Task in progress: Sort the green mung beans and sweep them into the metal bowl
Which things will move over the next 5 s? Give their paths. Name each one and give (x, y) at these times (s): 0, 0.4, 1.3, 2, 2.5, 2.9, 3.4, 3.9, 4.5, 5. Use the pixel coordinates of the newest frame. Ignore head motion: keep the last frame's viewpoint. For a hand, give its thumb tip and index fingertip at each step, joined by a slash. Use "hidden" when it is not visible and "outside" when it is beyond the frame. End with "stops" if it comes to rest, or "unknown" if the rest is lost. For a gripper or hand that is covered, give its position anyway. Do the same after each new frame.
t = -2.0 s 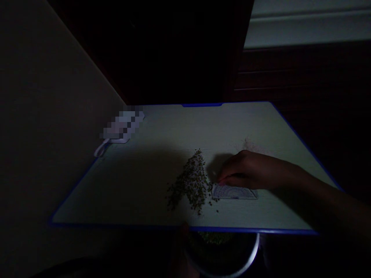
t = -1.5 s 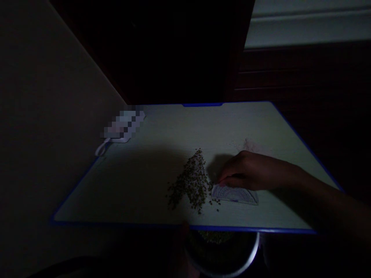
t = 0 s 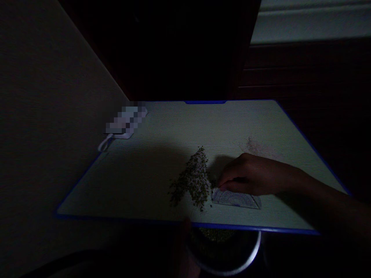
clear plastic protractor: (237, 199) (231, 206) (234, 197) (233, 211) (231, 212) (235, 194) (231, 184) (244, 188) (247, 189) (246, 198)
right hand: (222, 190)/(218, 195) (217, 205)/(215, 210) (220, 192)/(217, 195) (218, 208)/(215, 211) (216, 209)/(213, 212) (222, 188)/(219, 191) (219, 178)/(216, 182) (235, 183)/(230, 185) (236, 181)/(231, 184) (233, 191)/(228, 195)

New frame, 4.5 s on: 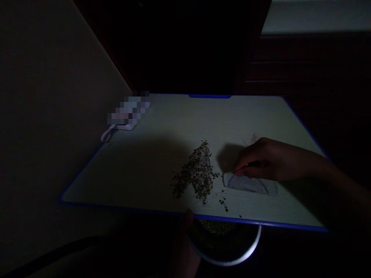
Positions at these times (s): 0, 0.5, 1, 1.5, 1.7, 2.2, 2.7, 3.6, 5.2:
clear plastic protractor: (250, 184) (249, 192) (260, 201) (258, 212) (257, 208) (251, 199) (253, 204) (254, 194) (243, 210)
right hand: (239, 175)/(234, 178) (236, 185)/(231, 189) (243, 192)/(237, 198) (245, 203)/(244, 211) (243, 196)/(241, 204) (238, 188)/(231, 193) (240, 192)/(232, 198) (239, 183)/(233, 188) (228, 200)/(224, 207)

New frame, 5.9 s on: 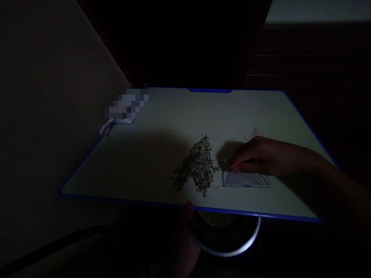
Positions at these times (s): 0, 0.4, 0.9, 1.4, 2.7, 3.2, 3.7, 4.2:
clear plastic protractor: (246, 179) (248, 178) (250, 186) (246, 187) (235, 173) (253, 182) (254, 183) (251, 184)
right hand: (235, 174)/(229, 177) (240, 172)/(231, 174) (239, 179)/(230, 185) (235, 181)/(227, 186) (227, 167)/(220, 170) (245, 175)/(236, 178) (244, 175)/(234, 179) (241, 179)/(232, 183)

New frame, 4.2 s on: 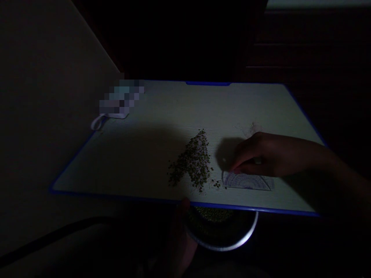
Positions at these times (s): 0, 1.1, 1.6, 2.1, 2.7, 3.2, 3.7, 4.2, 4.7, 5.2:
clear plastic protractor: (248, 181) (247, 198) (249, 179) (246, 191) (245, 198) (245, 190) (241, 187) stops
right hand: (238, 175)/(229, 179) (236, 189)/(229, 194) (239, 169)/(232, 172) (236, 179)/(228, 184) (234, 189)/(226, 194) (234, 179)/(227, 183) (232, 177)/(225, 181) stops

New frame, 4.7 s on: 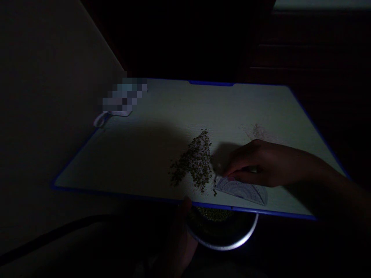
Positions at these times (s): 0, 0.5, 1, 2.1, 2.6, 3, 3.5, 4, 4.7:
clear plastic protractor: (242, 190) (242, 188) (240, 191) (237, 194) (236, 201) (244, 181) (241, 178) (247, 187) (242, 187)
right hand: (232, 179)/(225, 184) (232, 177)/(224, 182) (232, 180)/(224, 184) (224, 187)/(218, 192) (225, 196)/(220, 202) (234, 171)/(227, 173) (232, 169)/(225, 173) (236, 177)/(229, 184) (232, 182)/(225, 186)

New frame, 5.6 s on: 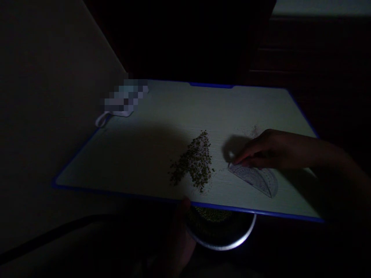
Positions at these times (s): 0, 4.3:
clear plastic protractor: (254, 179) (229, 143)
metal bowl: (220, 224) (211, 218)
right hand: (245, 168)/(233, 168) (232, 131)/(220, 130)

